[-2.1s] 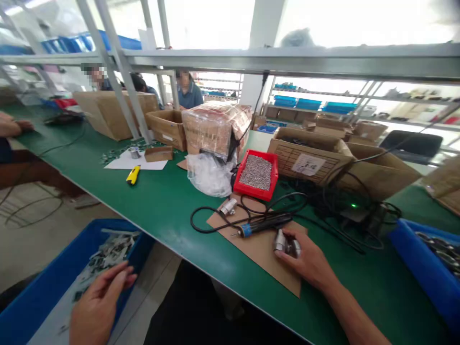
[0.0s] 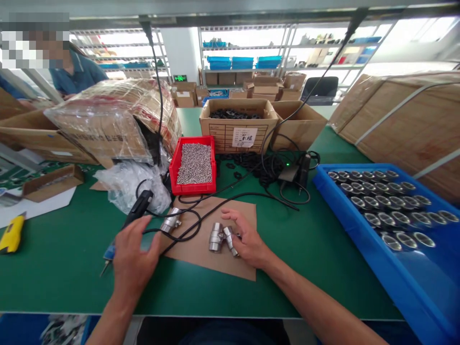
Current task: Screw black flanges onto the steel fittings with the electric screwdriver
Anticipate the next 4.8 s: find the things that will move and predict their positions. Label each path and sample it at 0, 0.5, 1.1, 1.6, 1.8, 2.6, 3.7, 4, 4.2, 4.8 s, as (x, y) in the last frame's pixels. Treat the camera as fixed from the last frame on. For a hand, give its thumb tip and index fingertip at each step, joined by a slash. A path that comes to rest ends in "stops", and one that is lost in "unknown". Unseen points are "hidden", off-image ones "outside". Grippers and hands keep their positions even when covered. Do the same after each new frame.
steel fitting: (230, 241) (225, 240) (233, 236) (239, 237) (241, 238) (237, 239) (231, 240) stops
steel fitting: (216, 237) (211, 240) (206, 234) (202, 231) stops
black flange: hidden hidden hidden hidden (243, 173) (234, 235) (229, 237) stops
left hand: (160, 234)/(152, 217) (216, 249)/(217, 228) (205, 219)/(209, 203) (238, 176)/(248, 171) (243, 176)/(245, 173) (232, 245)/(232, 233) stops
right hand: (235, 238)/(224, 219) (224, 259)/(217, 227) (233, 244)/(226, 227) (242, 258)/(230, 221) (245, 259)/(233, 222) (237, 253)/(228, 224) (194, 178)/(191, 173) (191, 172)/(193, 167) (189, 166)/(192, 167) (221, 207)/(223, 206)

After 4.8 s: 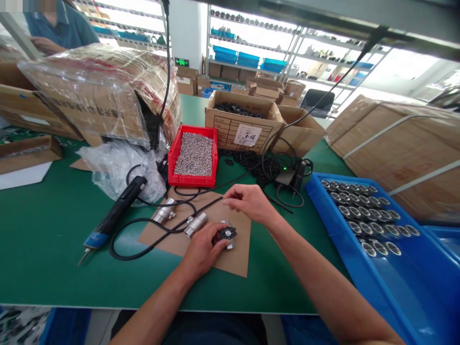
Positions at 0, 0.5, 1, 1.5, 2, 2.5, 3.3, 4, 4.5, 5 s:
right hand: (224, 202)/(225, 202) (230, 236)/(234, 234) (230, 233)/(233, 231) (207, 181)/(201, 175) (189, 156)/(190, 156) (225, 194)/(217, 192) (225, 229)/(227, 226) (191, 161)/(189, 159) (195, 160)/(194, 161) (226, 234)/(224, 236)

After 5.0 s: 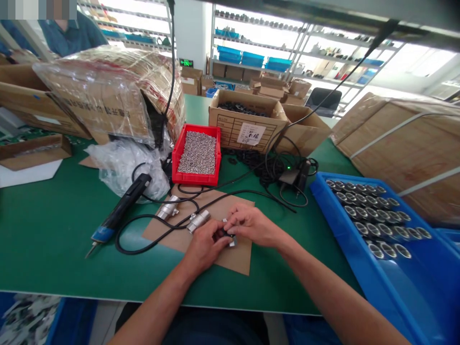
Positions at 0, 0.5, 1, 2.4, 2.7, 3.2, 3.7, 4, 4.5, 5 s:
black and blue electric screwdriver: (121, 209) (121, 209) (121, 209) (200, 190) (197, 194) (210, 207) (196, 199) (201, 200) (201, 198) (195, 205)
steel fitting: (229, 236) (231, 236) (234, 235) (241, 232) (244, 232) stops
black flange: (225, 233) (226, 231) (231, 230) (236, 229) (238, 229) stops
left hand: (230, 238)/(228, 232) (230, 238)/(230, 229) (230, 237)/(230, 228) (233, 210)/(234, 183) (207, 215)/(237, 192) (248, 230)/(251, 206) (235, 222)/(249, 200) (241, 225)/(248, 199) (237, 227)/(248, 198) (239, 234)/(249, 203)
right hand: (229, 231)/(226, 232) (226, 232)/(228, 224) (230, 235)/(230, 223) (234, 240)/(232, 223) (235, 241)/(232, 223) (233, 240)/(231, 224) stops

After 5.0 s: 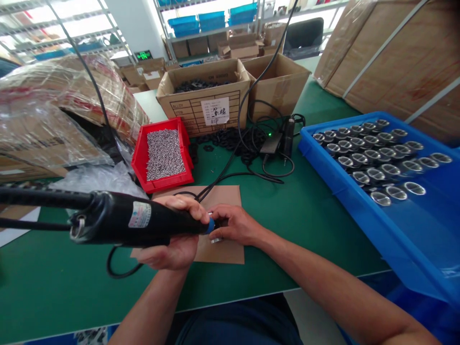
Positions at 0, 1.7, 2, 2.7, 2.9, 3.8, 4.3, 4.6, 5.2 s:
black and blue electric screwdriver: (144, 220) hidden hidden (113, 236) stops
steel fitting: (214, 229) outside (429, 187) (447, 157) (447, 157) (447, 157) (447, 157) hidden hidden
steel fitting: hidden (182, 225) (182, 225) (187, 222) (202, 227) (212, 226) (209, 235) (209, 230) (212, 228)
black flange: (217, 223) outside hidden hidden hidden hidden hidden hidden hidden
black flange: hidden hidden hidden hidden hidden hidden (214, 134) (192, 219) (202, 229)
right hand: (209, 240)/(206, 224) outside (427, 199)/(424, 184) unknown

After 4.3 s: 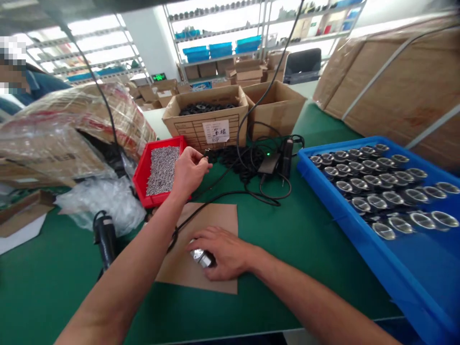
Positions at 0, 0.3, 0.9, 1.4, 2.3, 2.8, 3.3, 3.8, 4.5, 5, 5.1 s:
black flange: (211, 156) (181, 242) (192, 253) (190, 255) (184, 257) stops
left hand: (206, 158)/(201, 159) (175, 249)/(175, 245) (187, 268)/(187, 257) (192, 264)/(188, 248) (186, 266)/(186, 250) stops
right hand: (206, 275)/(186, 251) (193, 280)/(187, 241) (191, 277)/(183, 236) (189, 280)/(184, 231) (156, 180)/(160, 175) (151, 173)/(151, 172) (156, 184)/(160, 184) (188, 259)/(192, 253) (191, 257)/(194, 246) (152, 184)/(152, 180) (156, 178)/(158, 177)

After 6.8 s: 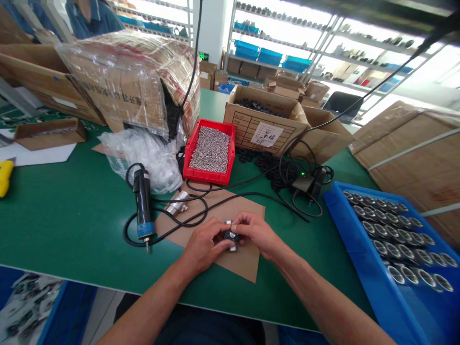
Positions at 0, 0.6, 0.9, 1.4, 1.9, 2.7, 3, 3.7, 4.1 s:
black and blue electric screwdriver: (144, 205) (144, 205) (144, 205) (144, 205) (144, 205) (144, 205) (144, 205) (146, 205) (136, 191)
left hand: (232, 243)/(234, 229) (234, 243)/(232, 228) (233, 242)/(232, 229) (233, 243)/(233, 230) (233, 244)/(232, 238) (233, 244)/(234, 233) (232, 242)/(234, 231) (152, 199)/(131, 190) (148, 196)/(154, 189)
right hand: (231, 228)/(235, 228) (206, 159)/(205, 154) (207, 148)/(209, 150) (230, 165)/(220, 165) (231, 239)/(227, 239) (230, 237)/(230, 230) (231, 238)/(231, 225) (234, 243)/(230, 227) (236, 245)/(233, 228)

